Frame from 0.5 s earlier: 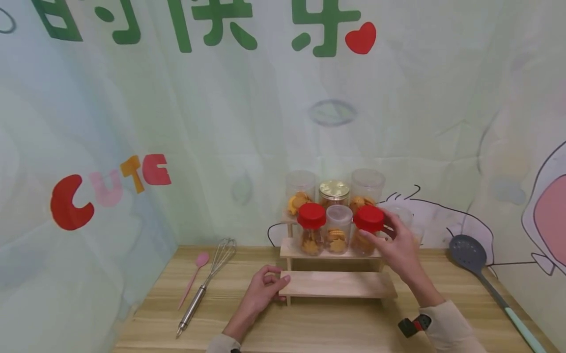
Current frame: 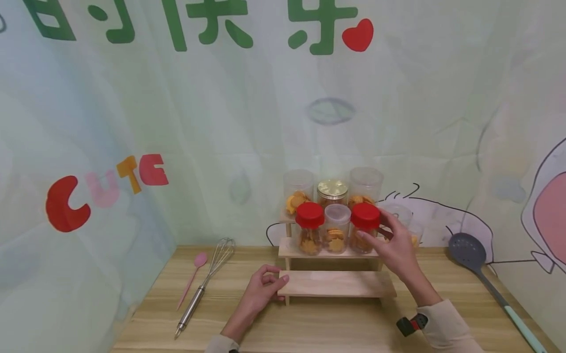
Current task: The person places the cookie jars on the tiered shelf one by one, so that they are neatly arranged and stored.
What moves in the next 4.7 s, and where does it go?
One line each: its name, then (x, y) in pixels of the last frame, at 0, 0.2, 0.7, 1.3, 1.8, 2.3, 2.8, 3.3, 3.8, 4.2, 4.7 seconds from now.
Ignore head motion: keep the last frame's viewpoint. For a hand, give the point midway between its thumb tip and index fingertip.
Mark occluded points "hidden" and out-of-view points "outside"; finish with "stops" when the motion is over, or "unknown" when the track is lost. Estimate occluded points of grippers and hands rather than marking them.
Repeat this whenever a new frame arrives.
small clear cookie jar: (411, 239) (411, 239) (411, 239) (411, 239) (411, 239) (410, 241) (413, 245) (414, 248) (417, 251) (417, 262) (410, 256)
right hand: (353, 218) (354, 219) (377, 231) (406, 229) (404, 225) (399, 226) (405, 234) (406, 236) (410, 237) (410, 246) (402, 241)

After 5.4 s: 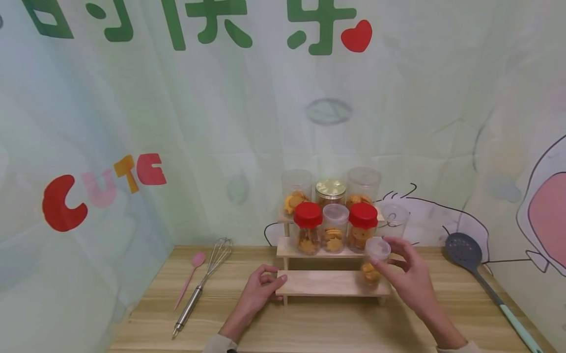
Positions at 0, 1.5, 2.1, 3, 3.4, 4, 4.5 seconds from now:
small clear cookie jar: (374, 260) (324, 264) stops
right hand: (364, 246) (314, 251) (317, 258) (382, 227) (396, 216) (383, 214) (389, 214)

